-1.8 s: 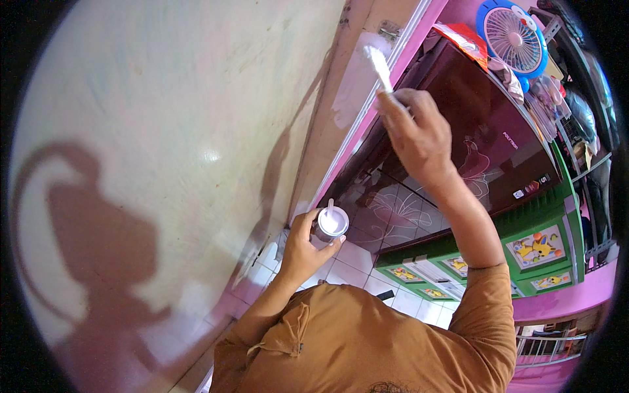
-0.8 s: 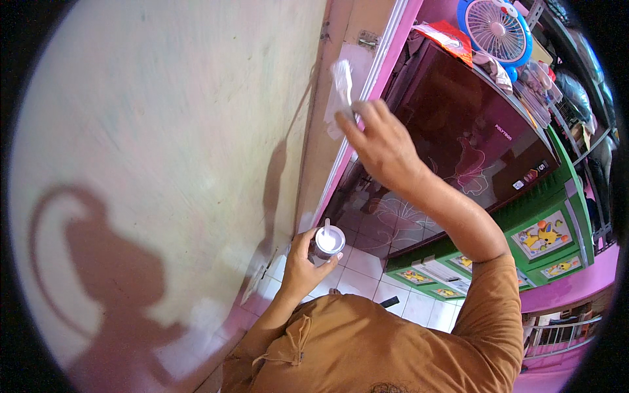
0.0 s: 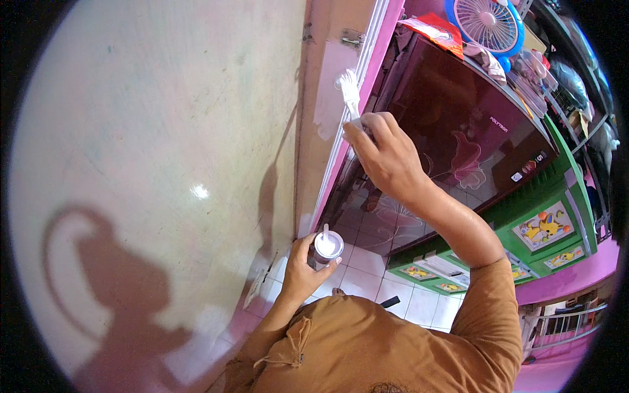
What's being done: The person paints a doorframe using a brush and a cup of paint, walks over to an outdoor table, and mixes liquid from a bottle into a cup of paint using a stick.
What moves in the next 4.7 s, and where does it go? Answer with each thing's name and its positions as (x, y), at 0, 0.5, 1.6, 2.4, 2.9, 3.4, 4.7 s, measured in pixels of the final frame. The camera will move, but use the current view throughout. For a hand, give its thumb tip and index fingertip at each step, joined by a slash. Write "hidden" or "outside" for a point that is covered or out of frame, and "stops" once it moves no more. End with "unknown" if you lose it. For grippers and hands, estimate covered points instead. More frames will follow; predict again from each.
small white paintbrush: (353, 106) (358, 100) (331, 147) (352, 178) (348, 225) (357, 208) (341, 182)
cup of white paint with stirring stick: (327, 248) (325, 250) (318, 252) (313, 244) (321, 227) (320, 224) (311, 214)
left hand: (338, 260)/(317, 234) (336, 264)/(315, 238) (329, 267)/(309, 242) (323, 257)/(303, 234) (329, 241)/(312, 215) (330, 234)/(311, 211) (321, 224)/(301, 204)
right hand: (363, 144)/(349, 121) (364, 146)/(351, 124) (341, 182)/(329, 166) (363, 186)/(362, 176) (356, 225)/(358, 217) (374, 196)/(369, 197) (358, 193)/(347, 196)

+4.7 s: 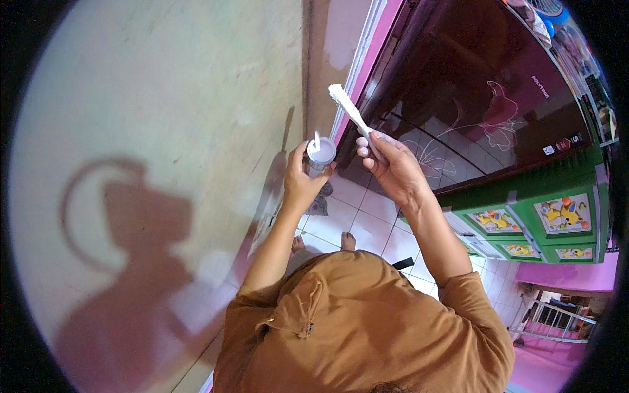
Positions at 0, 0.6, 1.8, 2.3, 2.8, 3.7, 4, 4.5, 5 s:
small white paintbrush: (357, 119) (358, 103) (366, 89) (356, 97) (354, 102) (343, 84) (335, 105) (332, 94) (337, 74)
cup of white paint with stirring stick: (320, 153) (311, 195) (309, 204) (311, 206) (308, 208) stops
left hand: (331, 166)/(309, 142) (322, 206)/(300, 184) (320, 217)/(298, 193) (321, 218)/(300, 195) (319, 221)/(297, 196) stops
right hand: (376, 133)/(363, 135) (371, 108)/(357, 110) (375, 102)/(370, 108) (365, 110)/(359, 113) (366, 109)/(361, 111) (346, 95)/(341, 102) (339, 105)/(334, 112) (336, 96)/(329, 104) (342, 84)/(335, 86)

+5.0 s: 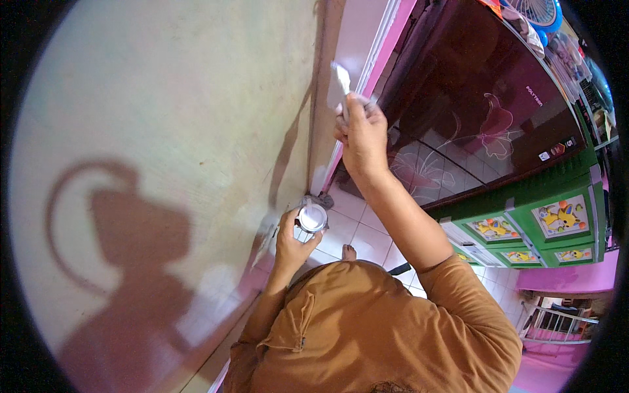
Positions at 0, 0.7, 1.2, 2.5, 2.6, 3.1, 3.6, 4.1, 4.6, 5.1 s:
small white paintbrush: (345, 88) (350, 183) (351, 182) (349, 141) (350, 134) (353, 132) (360, 123) (364, 112) (350, 120) (332, 134)
cup of white paint with stirring stick: (312, 219) (325, 185) (329, 184) (317, 188) (314, 195) (311, 212) (311, 218) stops
left hand: (322, 231)/(303, 207) (334, 197)/(315, 173) (340, 196)/(321, 170) (327, 200)/(306, 177) (324, 205)/(304, 183) (321, 223)/(301, 201) (319, 230)/(301, 206) (322, 231)/(304, 208) (321, 231)/(303, 208) (319, 233)/(300, 210)
right hand: (350, 98)/(343, 99) (372, 196)/(368, 185) (367, 189)/(367, 181) (357, 146)/(349, 152) (358, 138)/(350, 143) (356, 137)/(348, 141) (365, 130)/(356, 136) (366, 126)/(356, 133) (352, 133)/(344, 140) (335, 139)/(327, 144)

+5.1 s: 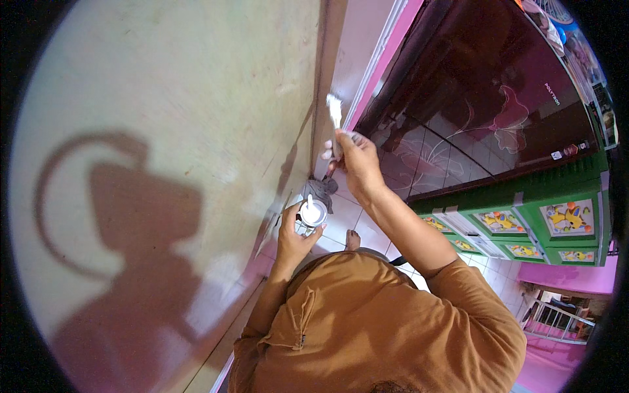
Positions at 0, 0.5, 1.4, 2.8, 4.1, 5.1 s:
small white paintbrush: (336, 122) (333, 126) (359, 141) (365, 179) (344, 136) (339, 128)
cup of white paint with stirring stick: (313, 214) (312, 214) (315, 213) (330, 178) (311, 206) (308, 223)
left hand: (323, 225)/(303, 202) (322, 227)/(304, 202) (325, 224)/(305, 201) (342, 189)/(321, 163) (320, 217)/(301, 194) (317, 235)/(299, 210)
right hand: (340, 128)/(331, 133) (336, 128)/(328, 133) (367, 158)/(364, 153) (387, 183)/(382, 186) (348, 138)/(342, 142) (339, 135)/(333, 141)

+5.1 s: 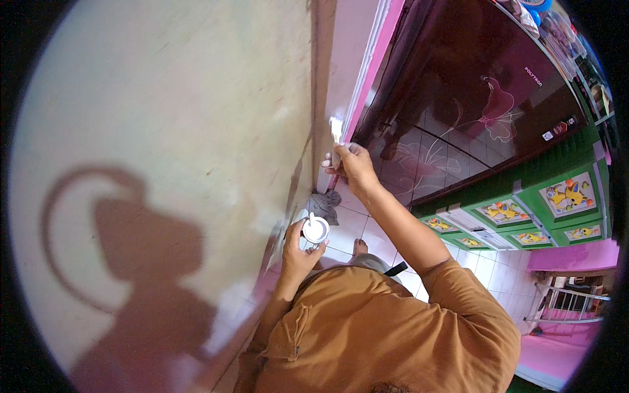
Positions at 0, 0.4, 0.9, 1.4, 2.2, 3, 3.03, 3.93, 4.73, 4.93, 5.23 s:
small white paintbrush: (336, 138) (337, 88) (334, 95) (346, 149) (329, 144) (325, 153) (326, 151) (319, 264) outside outside outside
cup of white paint with stirring stick: (314, 231) (309, 236) (313, 240) (311, 240) (308, 278) (302, 276) (302, 276) (300, 347) outside outside outside
left hand: (324, 242)/(305, 219) (321, 247)/(299, 226) (325, 250)/(302, 229) (323, 249)/(300, 230) (324, 282)/(298, 269) (316, 280)/(289, 268) (316, 280)/(289, 268) (319, 342)/(284, 350) outside outside outside
right hand: (337, 144)/(332, 151) (338, 95)/(328, 101) (331, 102)/(326, 107) (353, 155)/(351, 157) (329, 144)/(324, 152) (323, 155)/(320, 161) (323, 152)/(320, 158) (335, 266)/(325, 261) outside outside outside

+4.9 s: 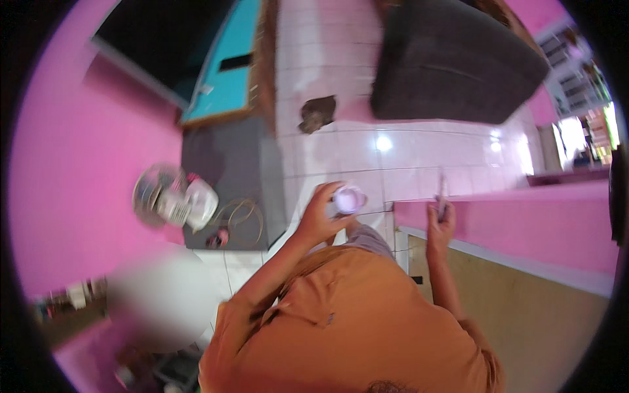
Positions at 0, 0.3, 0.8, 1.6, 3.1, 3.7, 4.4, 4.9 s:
small white paintbrush: (441, 196) (426, 160) (452, 159) (336, 242) (309, 254) (441, 185) (534, 157) (555, 137)
cup of white paint with stirring stick: (347, 200) (334, 166) (394, 105) (446, 118) (465, 99) (496, 71) (531, 86) (549, 100)
small dark bottle with red label: (218, 239) (218, 239) (218, 239) (218, 239) (300, 230) (430, 174) (528, 156) (551, 137)
left hand: (356, 216)/(345, 183) (346, 179)/(337, 150) (395, 120)/(399, 97) (435, 120)/(453, 122) (459, 103)/(472, 100) (496, 77)/(500, 71) (532, 91)/(531, 85) (550, 104)/(549, 99)
right hand: (433, 205)/(437, 199) (423, 166)/(428, 167) (448, 160)/(445, 161) (333, 224)/(319, 228) (291, 245)/(291, 247) (430, 182)/(432, 187) (531, 159)/(532, 162) (554, 139)/(555, 142)

